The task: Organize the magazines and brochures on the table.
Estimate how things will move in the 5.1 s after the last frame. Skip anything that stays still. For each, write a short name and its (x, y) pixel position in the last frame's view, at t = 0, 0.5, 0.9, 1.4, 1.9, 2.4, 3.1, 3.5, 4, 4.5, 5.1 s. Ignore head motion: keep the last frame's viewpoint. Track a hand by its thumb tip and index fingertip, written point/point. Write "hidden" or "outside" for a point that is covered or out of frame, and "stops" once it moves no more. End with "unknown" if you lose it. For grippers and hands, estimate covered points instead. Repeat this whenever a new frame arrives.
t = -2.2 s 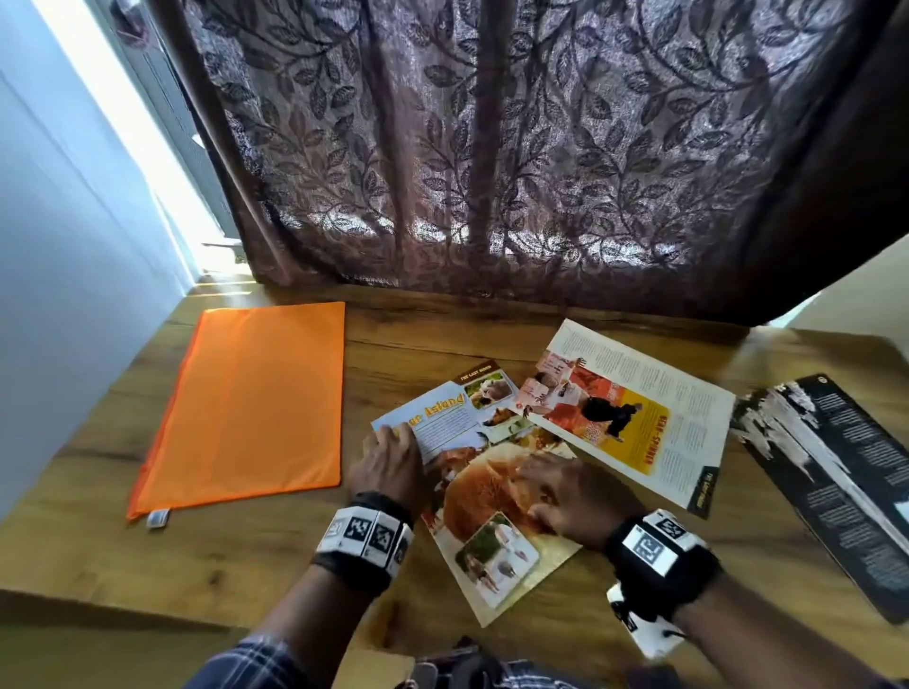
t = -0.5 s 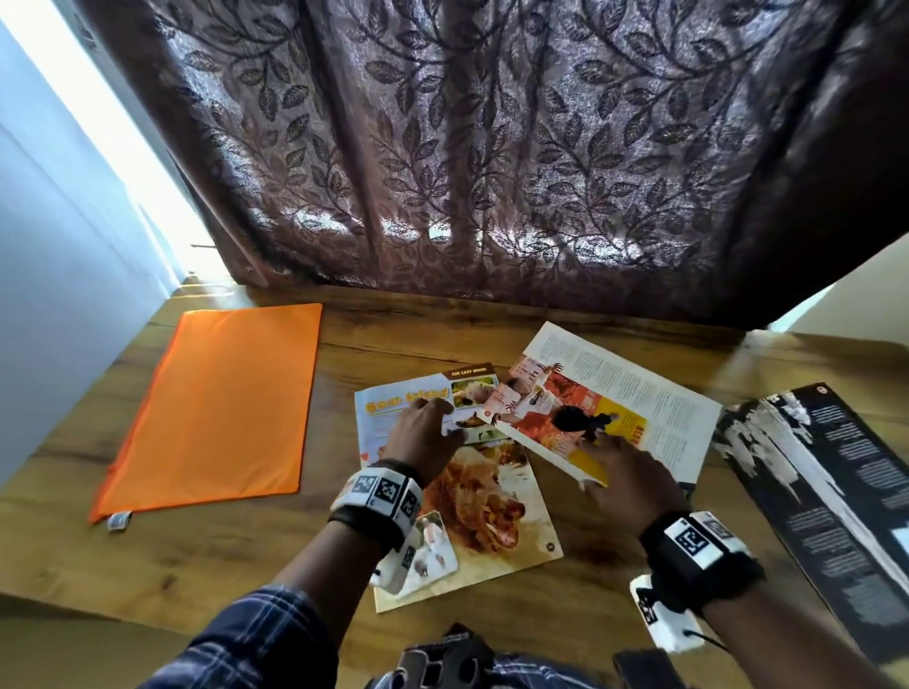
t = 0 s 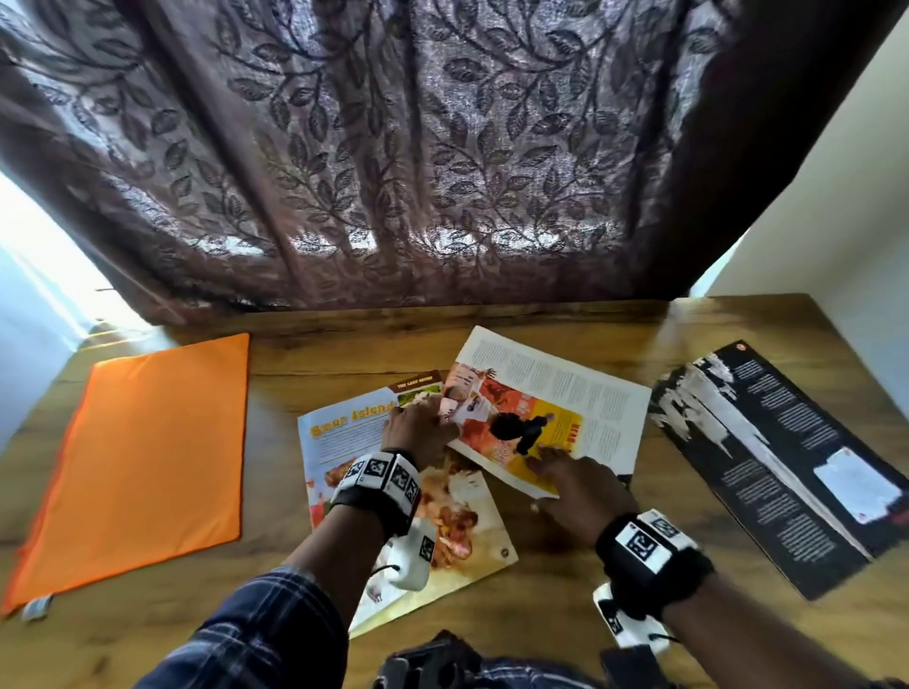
white magazine with yellow and red picture: (543, 419) (511, 415) (499, 412) (447, 450) (386, 449) (390, 496) (415, 479) (537, 407) (539, 437) (546, 455) (546, 455)
black magazine with tower picture: (778, 457) (778, 457) (778, 457) (778, 457) (778, 457) (778, 457) (778, 457) (778, 457) (778, 457) (778, 457) (759, 466)
left hand: (461, 429)/(449, 415) (436, 397)/(433, 370) (405, 392)/(402, 364) (428, 383)/(417, 323) (308, 419)/(307, 402) (318, 505)/(284, 447) (338, 445)/(325, 433) (444, 404)/(452, 398) (471, 441)/(461, 410) (551, 450)/(525, 408) (735, 494)/(725, 460)
right hand: (531, 497)/(525, 448) (570, 422)/(572, 389) (590, 435)/(600, 415) (523, 397)/(530, 391) (466, 383)/(489, 372) (448, 460)/(454, 451) (481, 437)/(482, 422) (624, 427)/(628, 392) (670, 439)/(664, 418) (797, 439)/(797, 438) (846, 449)/(850, 446)

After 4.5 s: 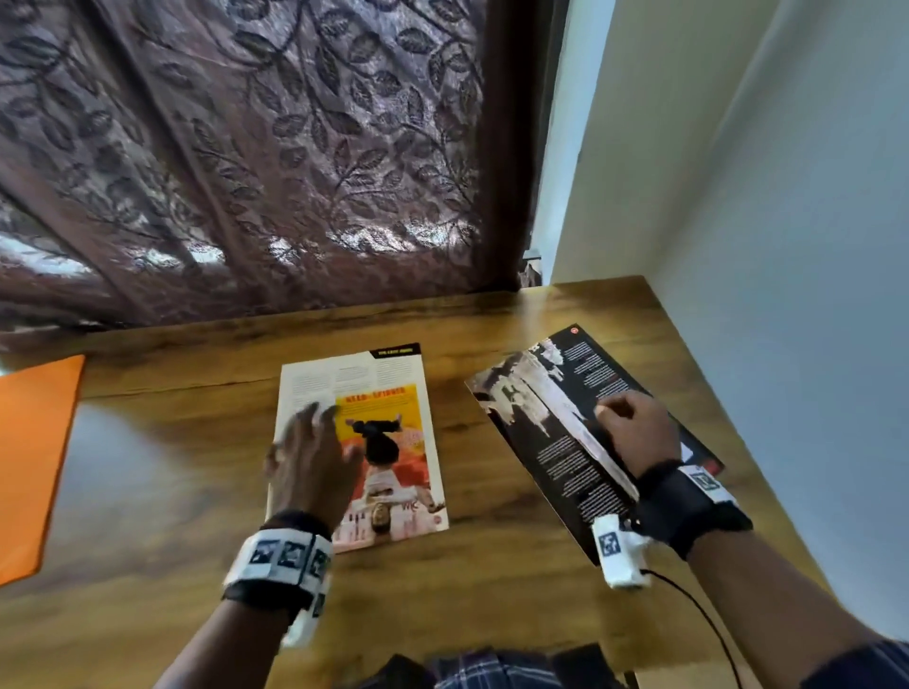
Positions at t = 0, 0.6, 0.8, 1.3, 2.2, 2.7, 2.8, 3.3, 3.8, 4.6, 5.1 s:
black magazine with tower picture: (585, 429) (579, 440) (584, 406) (583, 375) (442, 328) (368, 432) (361, 443) (363, 458) (365, 387) (404, 364) (500, 396)
left hand: (360, 446)/(337, 407) (535, 470)/(536, 439) (517, 455)/(504, 413) (508, 431)/(503, 416) (351, 344)/(329, 311) (292, 436)/(284, 411) (282, 442)/(281, 412) (285, 457)/(280, 426) (271, 363)/(288, 353) (320, 369)/(331, 336) (450, 424)/(455, 405)
right hand: (594, 412)/(595, 411) (647, 417)/(650, 414) (654, 403)/(653, 405) (651, 402)/(646, 399) (502, 279)/(502, 284) (411, 386)/(416, 395) (409, 404)/(414, 407) (420, 424)/(427, 407) (428, 377)/(425, 360) (467, 356)/(466, 331) (585, 440)/(582, 430)

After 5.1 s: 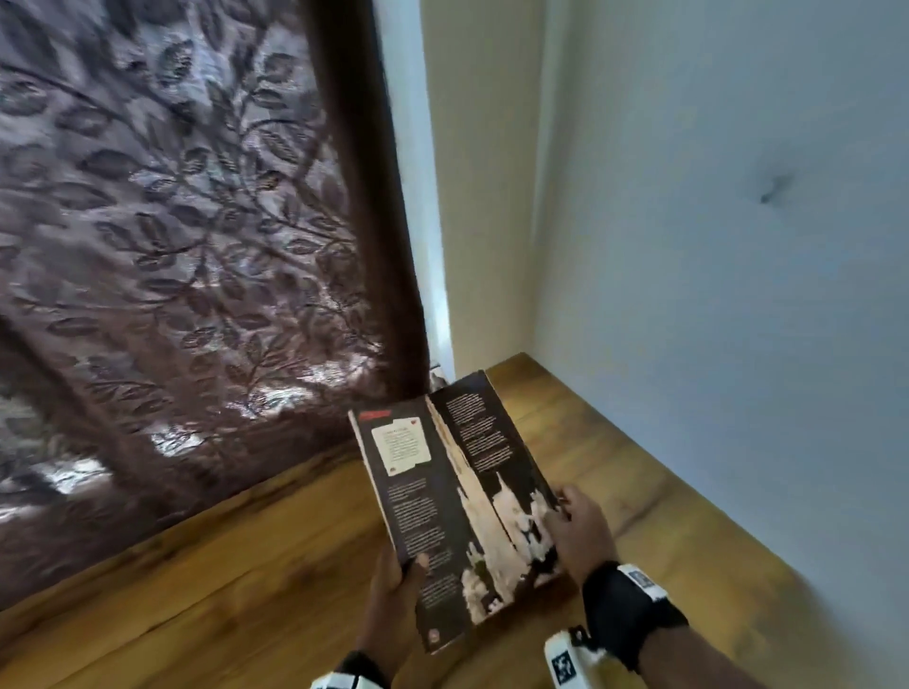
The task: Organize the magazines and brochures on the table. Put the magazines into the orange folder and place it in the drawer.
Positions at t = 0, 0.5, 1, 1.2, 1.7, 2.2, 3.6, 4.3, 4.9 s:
black magazine with tower picture: (460, 504) (571, 492) stops
left hand: (427, 555)/(424, 532) (556, 536)/(545, 528) (509, 566)/(491, 571) (417, 630)/(396, 627) outside outside outside outside (269, 663)/(292, 643)
right hand: (546, 511)/(540, 504) (649, 481)/(643, 464) (560, 521)/(556, 493) (460, 575)/(461, 546) outside outside outside outside (397, 619)/(369, 562)

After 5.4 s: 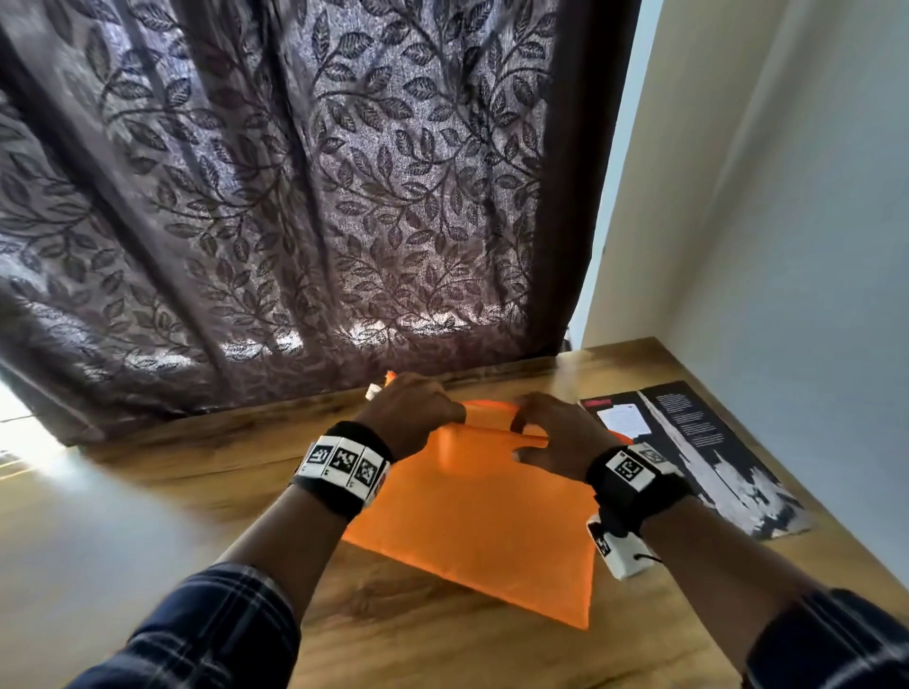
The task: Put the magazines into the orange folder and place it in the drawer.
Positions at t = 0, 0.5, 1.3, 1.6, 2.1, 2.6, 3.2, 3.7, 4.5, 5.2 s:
black magazine with tower picture: (693, 462) (693, 462) (693, 462) (693, 462) (695, 465) (689, 450) (676, 374) (664, 401) (606, 472) (571, 500)
orange zip folder: (483, 500) (481, 497) (489, 488) (489, 488) (489, 488) (489, 488) (489, 488) (489, 488) (441, 504) (424, 505)
left hand: (423, 416)/(451, 430) (452, 425)/(460, 388) (574, 453)/(558, 427) (616, 424)/(595, 407) (621, 411)/(590, 403) (634, 437)/(635, 414) (629, 377)/(631, 352) (612, 404)/(604, 399) (482, 482)/(469, 484) (475, 476)/(462, 474)
right hand: (513, 454)/(513, 430) (529, 465)/(544, 476) (655, 454)/(656, 453) (682, 489)/(691, 469) (681, 492)/(688, 464) (689, 464)/(694, 439) (724, 380)/(725, 373) (722, 413)/(720, 407) (660, 471)/(656, 477) (609, 476)/(599, 470)

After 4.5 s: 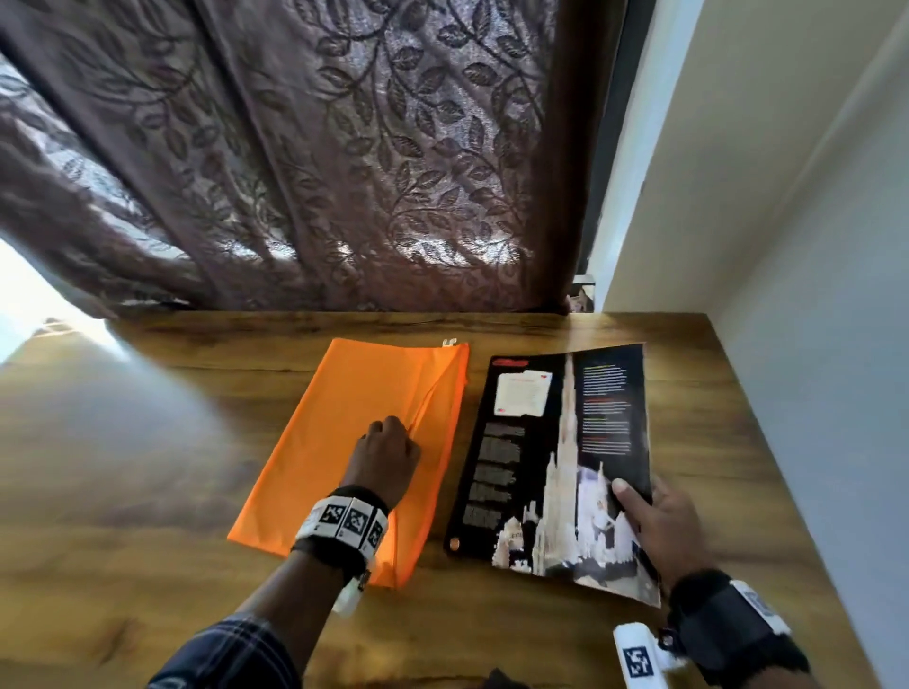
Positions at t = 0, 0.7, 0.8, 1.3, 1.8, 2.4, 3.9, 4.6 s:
black magazine with tower picture: (557, 466) (497, 487) (484, 478) (497, 487) (472, 451) (458, 437) (360, 456) (367, 461)
orange zip folder: (366, 452) (338, 451) (348, 454) (351, 441) (353, 450) (353, 453) (358, 458) (365, 466)
left hand: (411, 441)/(399, 439) (396, 435)/(385, 429) (402, 438)/(391, 430) (394, 433)/(388, 430) (405, 444)/(401, 441) (414, 463)/(420, 427) (415, 462)/(415, 421) (398, 514)/(355, 459)
right hand: (616, 484)/(611, 489) (547, 474)/(537, 464) (537, 469)/(527, 461) (549, 486)/(537, 469) (515, 451)/(504, 447) (480, 449)/(472, 435) (426, 466)/(436, 471) (418, 479)/(413, 443)

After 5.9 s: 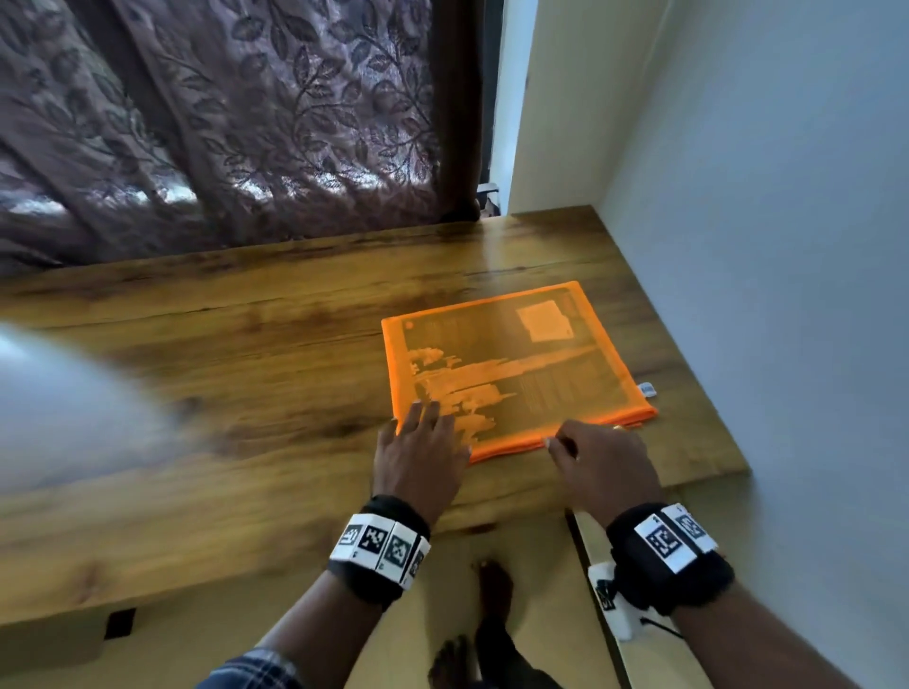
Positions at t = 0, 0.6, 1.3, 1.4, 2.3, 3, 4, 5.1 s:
black magazine with tower picture: (508, 372) (508, 372) (508, 372) (508, 372) (508, 372) (508, 372) (508, 372) (522, 557)
orange zip folder: (511, 374) (511, 374) (511, 374) (511, 374) (511, 374) (511, 374) (511, 374) (523, 563)
wooden desk drawer: hidden (494, 536) (490, 531) (492, 535) (505, 604) (505, 595) stops
left hand: (470, 444)/(453, 419) (494, 574)/(485, 564) (363, 560)/(416, 529) (358, 572)/(413, 538) outside outside (454, 438)/(399, 436) (381, 648)/(396, 654)
right hand: (548, 440)/(562, 455) (619, 527)/(589, 553) (633, 497)/(581, 497) (639, 504)/(583, 504) outside outside (643, 394)/(658, 384) (667, 561)/(675, 577)

